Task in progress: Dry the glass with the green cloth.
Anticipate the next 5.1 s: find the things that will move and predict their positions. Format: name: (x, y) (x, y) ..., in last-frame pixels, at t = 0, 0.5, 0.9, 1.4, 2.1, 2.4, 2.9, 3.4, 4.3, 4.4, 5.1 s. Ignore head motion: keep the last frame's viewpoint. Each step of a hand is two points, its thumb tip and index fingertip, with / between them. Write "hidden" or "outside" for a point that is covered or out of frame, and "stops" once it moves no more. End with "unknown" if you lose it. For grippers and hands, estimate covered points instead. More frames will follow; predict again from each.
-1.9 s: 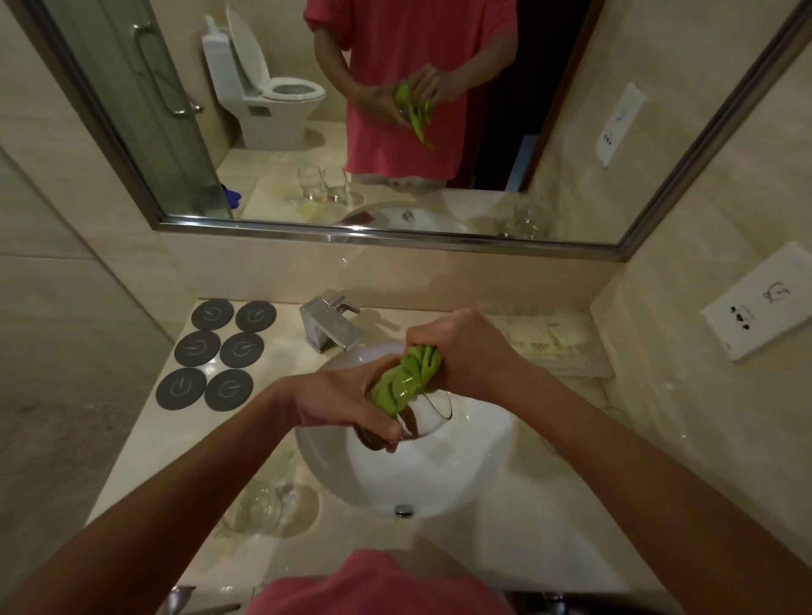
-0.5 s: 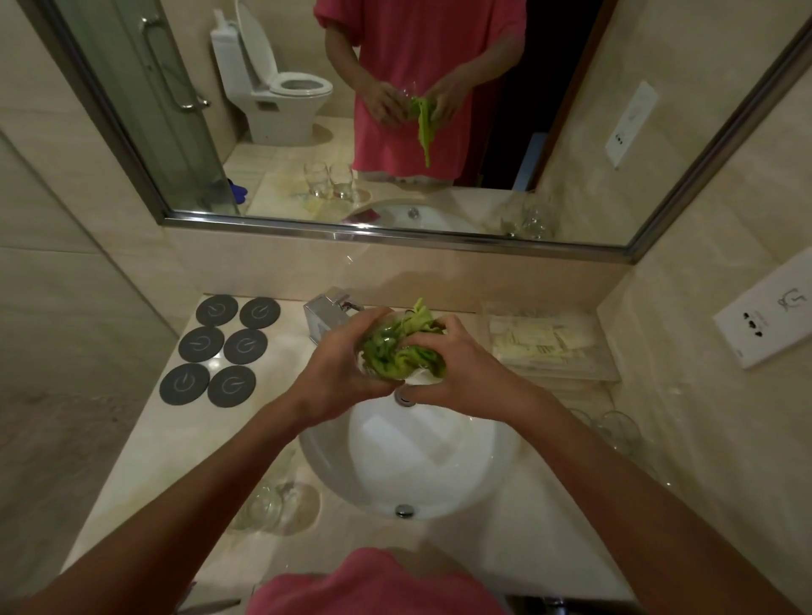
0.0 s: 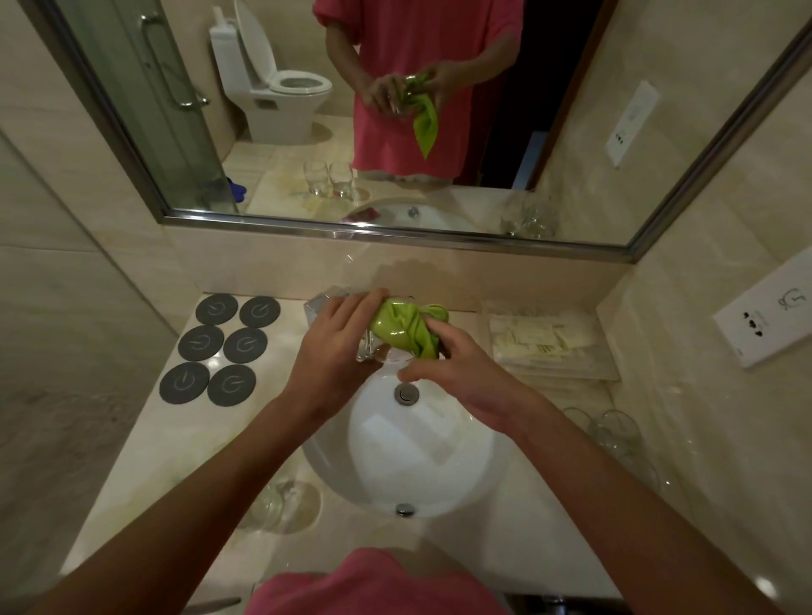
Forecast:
green cloth: (409, 327) (409, 331) (408, 343) (416, 368) (402, 337) (400, 342) (400, 353) (416, 355) (580, 380) (640, 402) (791, 497)
clear drinking glass: (388, 332) (388, 339) (401, 354) (401, 364) (391, 342) (392, 345) (396, 358) (411, 361) (483, 406) (507, 425) (583, 486)
left hand: (394, 353)/(380, 293) (399, 373)/(389, 306) (414, 397)/(396, 329) (411, 400)/(397, 341) (407, 378)/(384, 316) (403, 380)/(392, 317) (405, 401)/(395, 336) (422, 400)/(409, 336) (492, 445)/(488, 382) (510, 462)/(510, 399) (577, 510)/(604, 464)
right hand: (394, 372)/(385, 329) (412, 330)/(425, 300) (418, 344)/(412, 318) (419, 362)/(423, 365) (399, 339)/(404, 309) (381, 357)/(408, 309) (395, 376)/(392, 326) (421, 339)/(414, 324) (620, 371)/(612, 373) (674, 395)/(670, 392) outside

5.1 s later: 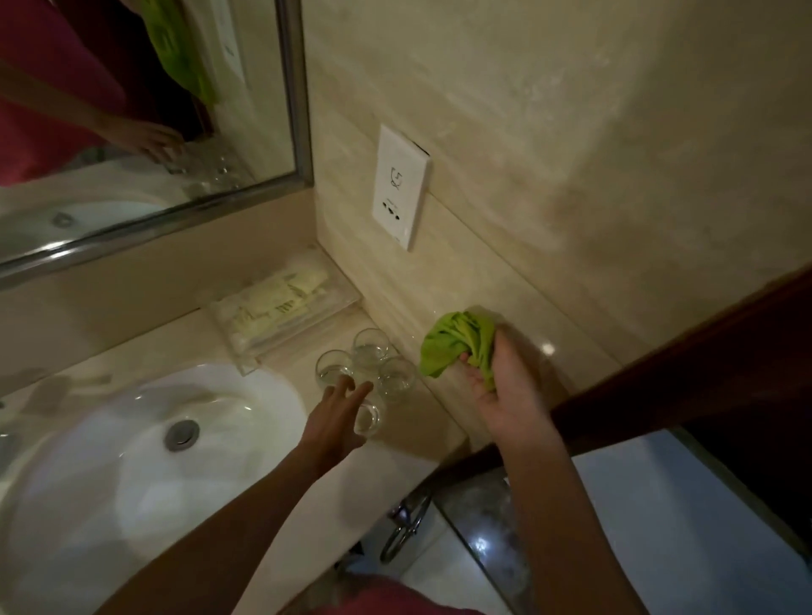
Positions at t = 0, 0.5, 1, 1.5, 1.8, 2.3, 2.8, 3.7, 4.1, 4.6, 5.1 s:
green cloth: (459, 342) (448, 353) (280, 366) outside outside outside (14, 557) (14, 486) (36, 479) (8, 487) outside
left hand: (366, 440)/(369, 385) (358, 434)/(367, 376) (234, 435)/(226, 398) outside outside outside outside outside/(72, 482) outside/(26, 464) outside/(14, 477) outside
right hand: (478, 326)/(467, 324) (467, 339)/(450, 341) (243, 376)/(256, 347) outside outside outside outside outside outside (6, 427)/(18, 428) outside

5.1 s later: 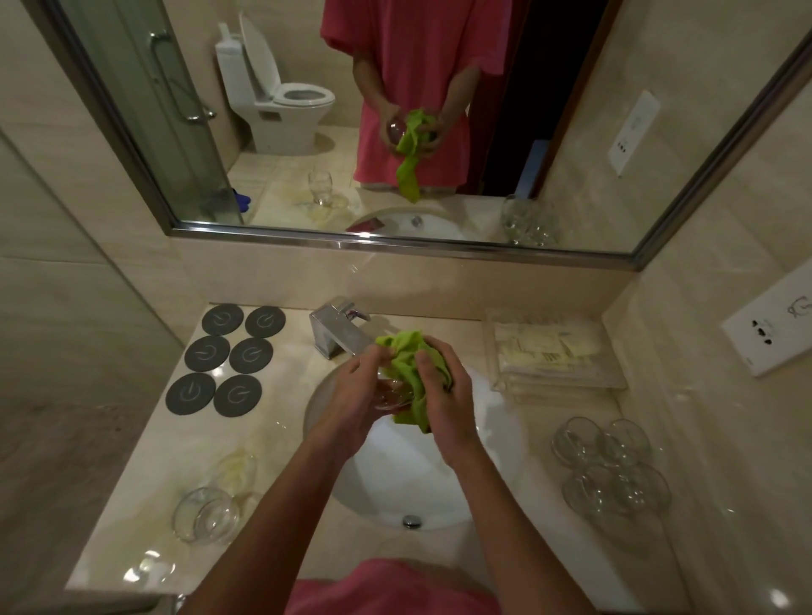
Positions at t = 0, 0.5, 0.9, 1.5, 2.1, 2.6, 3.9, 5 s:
green cloth: (414, 373) (420, 370) (416, 343) (423, 364) (439, 332) (438, 367) (462, 344) (449, 359)
clear drinking glass: (392, 385) (397, 379) (392, 372) (407, 359) (405, 364) (418, 363) (432, 356) (421, 356)
left hand: (391, 351)/(404, 361) (405, 353)/(402, 354) (379, 333)/(395, 359) (413, 347)/(403, 325) (396, 315)/(416, 375) (432, 331)/(422, 334) (432, 332)/(437, 338) (400, 318)/(413, 342)
right hand: (419, 350)/(413, 335) (415, 336)/(419, 340) (401, 334)/(414, 336) (434, 319)/(430, 328) (426, 323)/(434, 321) (445, 322)/(440, 335) (464, 325)/(457, 317) (434, 338)/(437, 321)

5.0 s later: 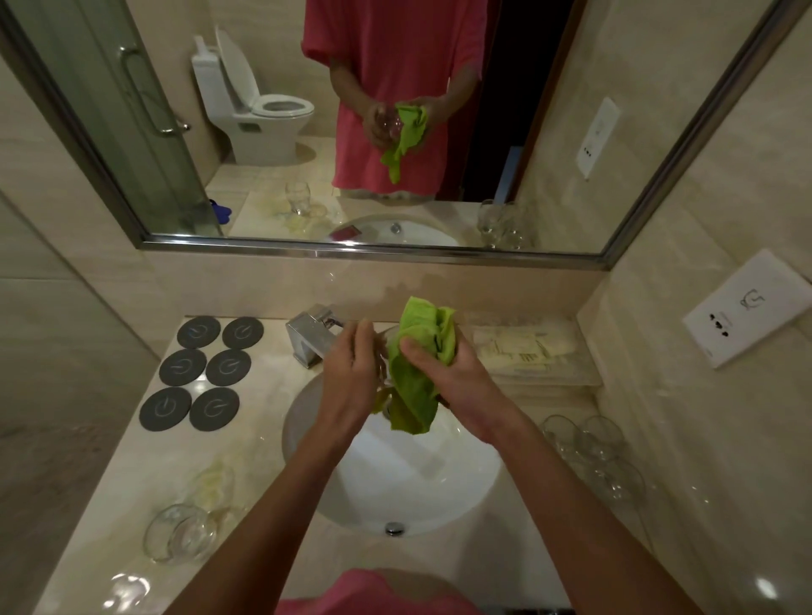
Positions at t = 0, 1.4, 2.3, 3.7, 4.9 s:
green cloth: (417, 361) (409, 388) (416, 426) (424, 369) (429, 345)
clear drinking glass: (392, 360) (389, 377) (409, 380) (393, 386) (385, 356)
left hand: (369, 323)/(383, 347) (373, 340)/(376, 365) (413, 366)/(407, 358) (394, 350)/(409, 372) (402, 378)/(382, 314)
right hand: (401, 341)/(406, 325) (383, 341)/(428, 298) (406, 336)/(394, 358) (397, 351)/(408, 340) (417, 324)/(417, 317)

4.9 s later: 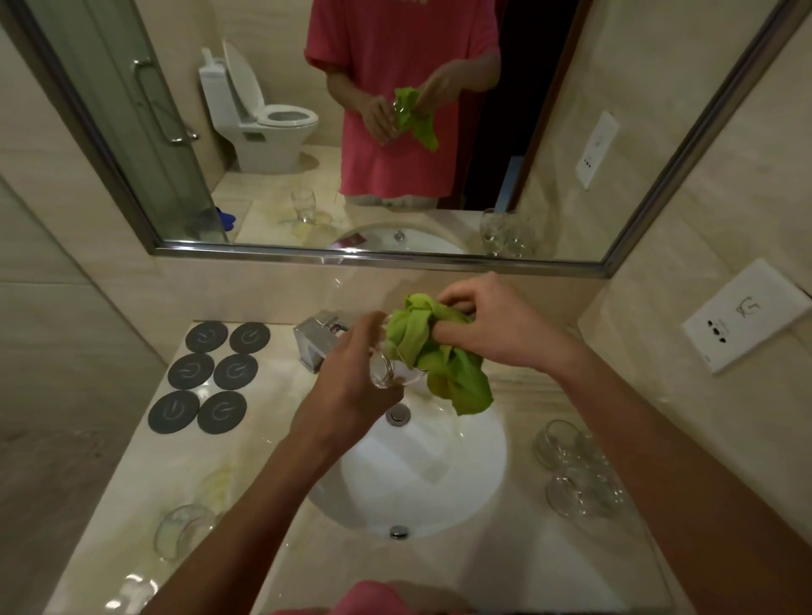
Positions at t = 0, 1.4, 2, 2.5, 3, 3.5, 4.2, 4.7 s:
green cloth: (438, 347) (387, 352) (411, 398) (406, 370) (396, 395) (390, 362) (415, 361) (426, 351)
clear drinking glass: (395, 359) (386, 368) (378, 383) (390, 375) (371, 366) (372, 372) (394, 354) (402, 363)
left hand: (410, 380)/(392, 318) (396, 404)/(392, 349) (387, 414)/(377, 362) (404, 408)/(386, 347) (376, 385)/(354, 329) (395, 406)/(368, 334) (395, 384)/(382, 319) (404, 401)/(407, 329)
right hand: (426, 327)/(426, 321) (384, 340)/(386, 326) (376, 372)/(394, 382) (416, 402)/(383, 361) (368, 400)/(357, 369) (424, 373)/(389, 379) (407, 351)/(397, 342) (421, 356)/(435, 314)

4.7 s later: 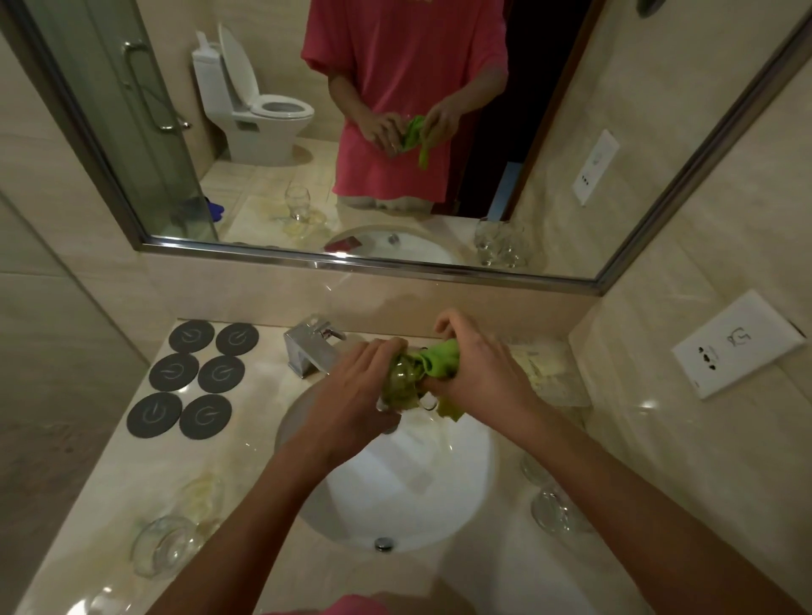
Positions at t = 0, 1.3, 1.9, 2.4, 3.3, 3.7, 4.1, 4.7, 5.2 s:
green cloth: (424, 372) (469, 320) (453, 350) (431, 363) (592, 526) outside outside outside (665, 545)
clear drinking glass: (398, 382) (394, 340) (427, 334) (423, 329) (649, 474) (693, 579) (692, 582) (681, 576) (642, 562)
left hand: (398, 419)/(405, 347) (409, 374)/(382, 318) (440, 374)/(404, 306) (438, 380)/(397, 293) (589, 503)/(598, 420) (614, 593)/(674, 548) (607, 580)/(665, 562) (598, 581)/(652, 550) (535, 503)/(557, 477)
right hand: (418, 376)/(434, 334) (505, 300)/(478, 298) (484, 300)/(441, 316) (430, 325)/(421, 334) (634, 480)/(607, 483) (777, 609)/outside outside outside (658, 506)/(656, 522)

